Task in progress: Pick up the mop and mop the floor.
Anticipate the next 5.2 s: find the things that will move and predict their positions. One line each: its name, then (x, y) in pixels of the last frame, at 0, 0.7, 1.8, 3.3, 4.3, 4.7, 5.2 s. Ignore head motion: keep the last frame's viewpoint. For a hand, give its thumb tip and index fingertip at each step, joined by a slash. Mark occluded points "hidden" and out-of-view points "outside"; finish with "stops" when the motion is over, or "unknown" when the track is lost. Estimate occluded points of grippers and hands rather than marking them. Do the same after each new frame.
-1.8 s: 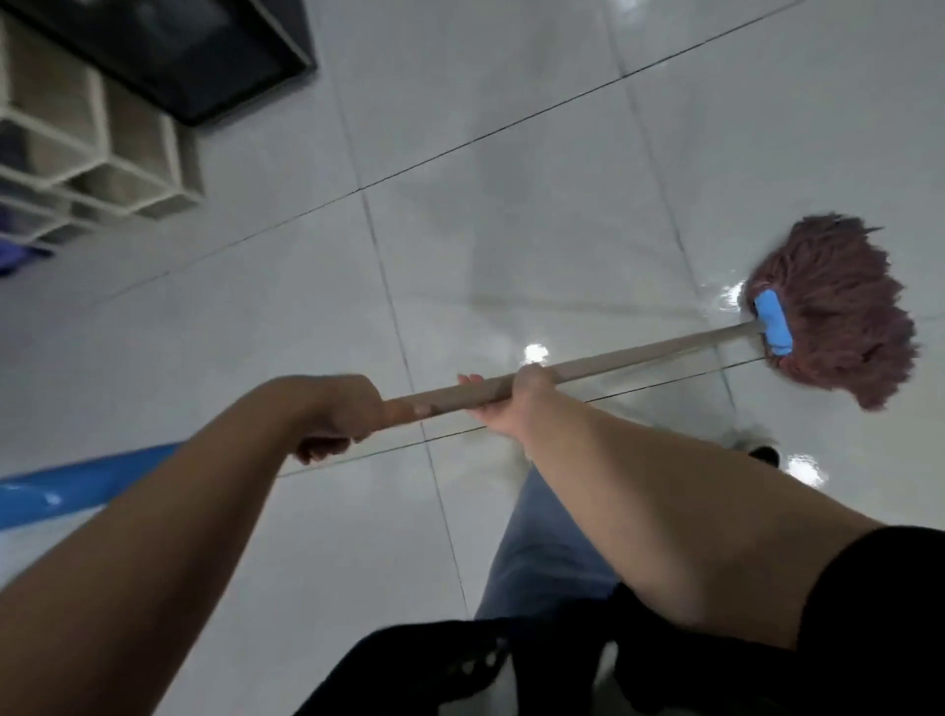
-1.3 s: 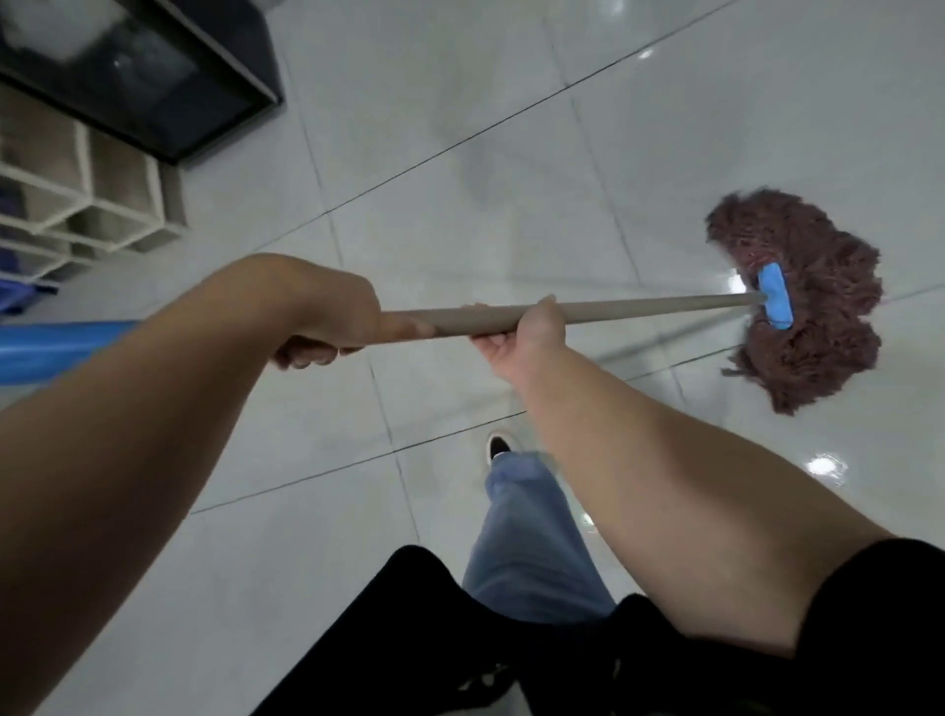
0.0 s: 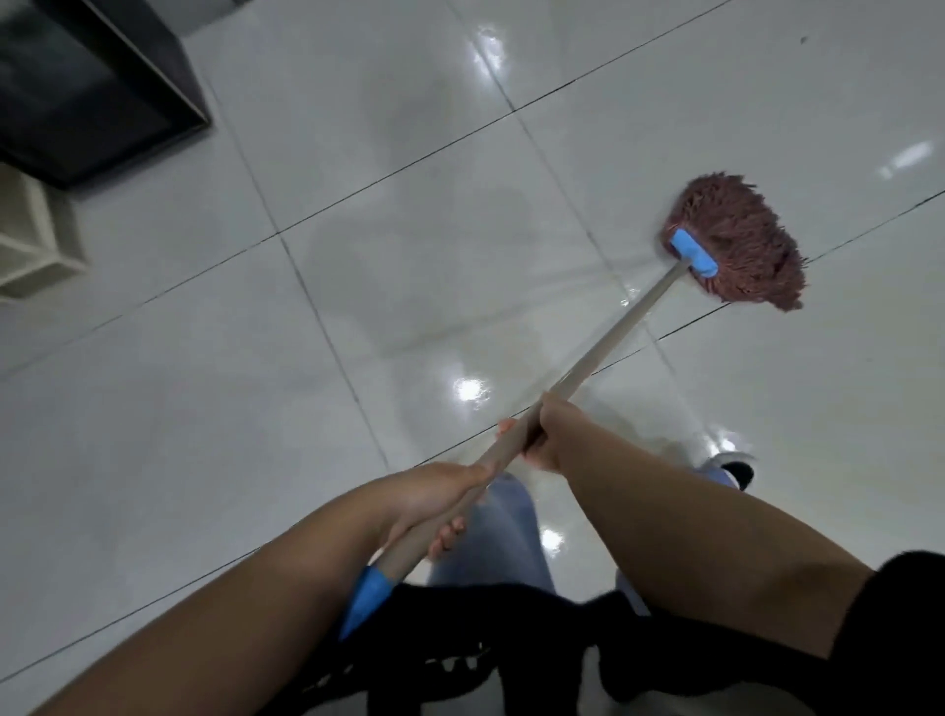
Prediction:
maroon string mop with blue grip: (583, 369) (437, 490) outside (820, 344) outside (757, 510) outside
left hand: (499, 460)/(483, 500) (383, 541)/(341, 595) outside (776, 354)/(700, 393) outside (639, 574)/(586, 601) outside
right hand: (533, 390)/(521, 416) (439, 479)/(410, 478) outside (768, 352)/(745, 354) outside (704, 477)/(678, 487) (419, 660)/(388, 686)

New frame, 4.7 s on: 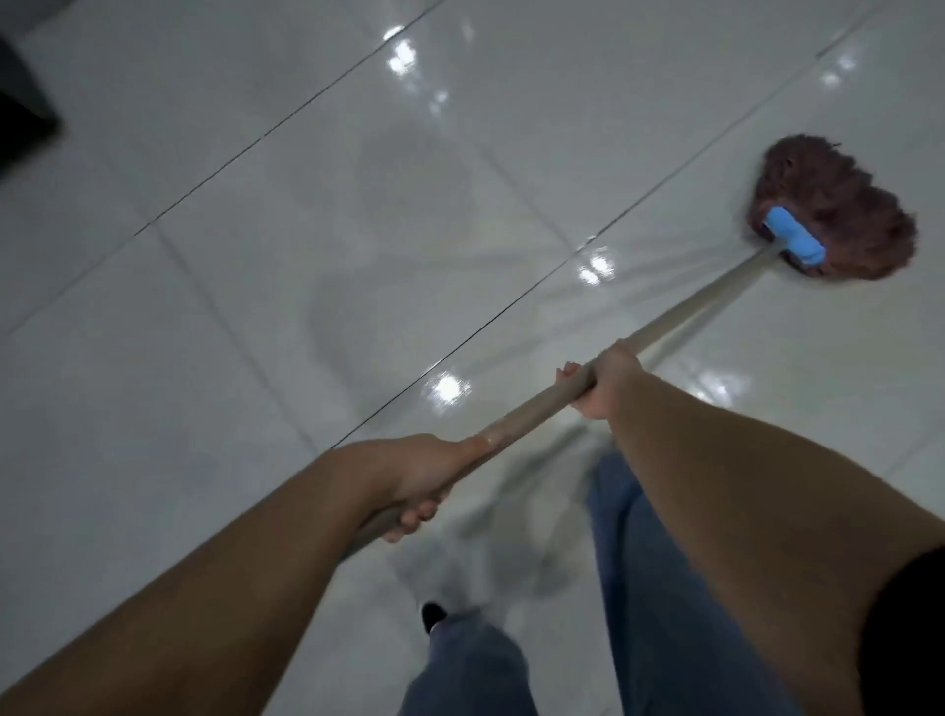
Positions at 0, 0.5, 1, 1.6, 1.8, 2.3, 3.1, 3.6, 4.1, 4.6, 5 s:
maroon string mop with blue grip: (650, 334) (250, 683) (664, 427) (824, 404) (669, 541) outside (754, 599) (852, 652) outside outside outside
left hand: (503, 437)/(437, 486) outside (566, 551)/(512, 629) (763, 518)/(732, 571) (568, 663)/outside outside outside outside outside outside outside
right hand: (602, 332)/(578, 355) (267, 625)/(224, 666) (630, 418)/(608, 426) (771, 404)/(755, 414) (611, 508)/(612, 538) outside (697, 578)/(694, 613) (786, 635)/(807, 684) outside outside outside

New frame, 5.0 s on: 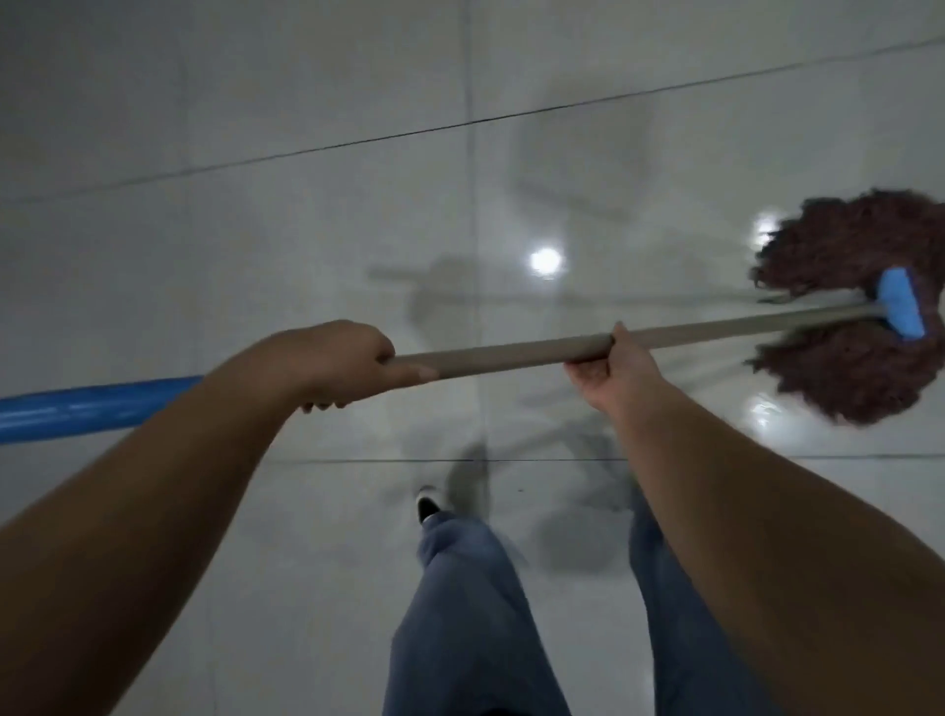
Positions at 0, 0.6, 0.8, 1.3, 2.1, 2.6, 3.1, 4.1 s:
maroon string mop with blue grip: (661, 337) outside outside outside outside outside outside outside
left hand: (436, 370)/(379, 394) outside outside outside outside (923, 488)/(851, 501) outside outside
right hand: (607, 317)/(591, 331) outside outside outside outside outside outside outside

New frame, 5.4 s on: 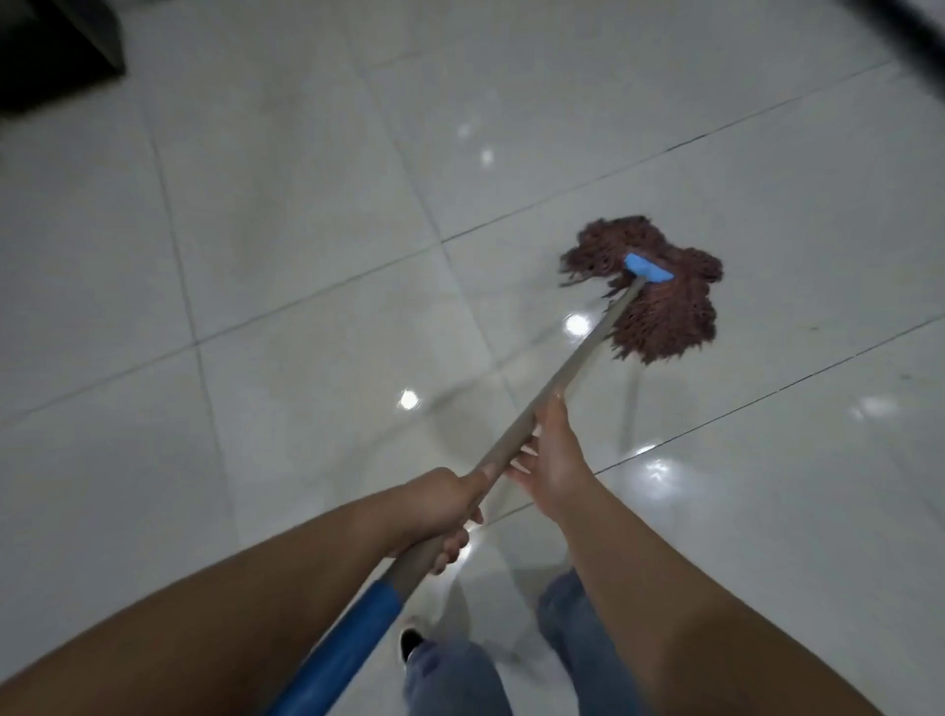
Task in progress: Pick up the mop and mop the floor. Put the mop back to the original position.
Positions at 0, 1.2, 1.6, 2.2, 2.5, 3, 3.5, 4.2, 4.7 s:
maroon string mop with blue grip: (561, 379) outside outside outside outside outside hidden hidden hidden
left hand: (498, 465)/(476, 524) outside outside outside outside outside unknown
right hand: (550, 385)/(514, 403) outside outside outside outside unknown

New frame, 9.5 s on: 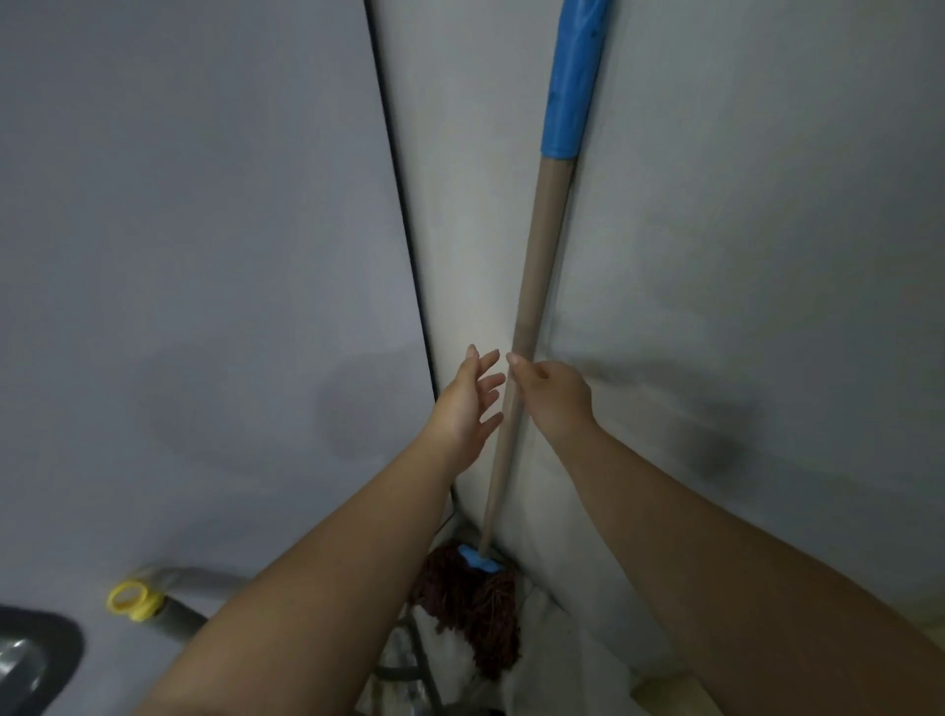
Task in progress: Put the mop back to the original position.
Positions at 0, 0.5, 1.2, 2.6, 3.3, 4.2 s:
grey broom with yellow loop: hidden (284, 708) (284, 708) outside (247, 689) (289, 649)
grey dustpan: (399, 676) (399, 676) (399, 676) outside stops

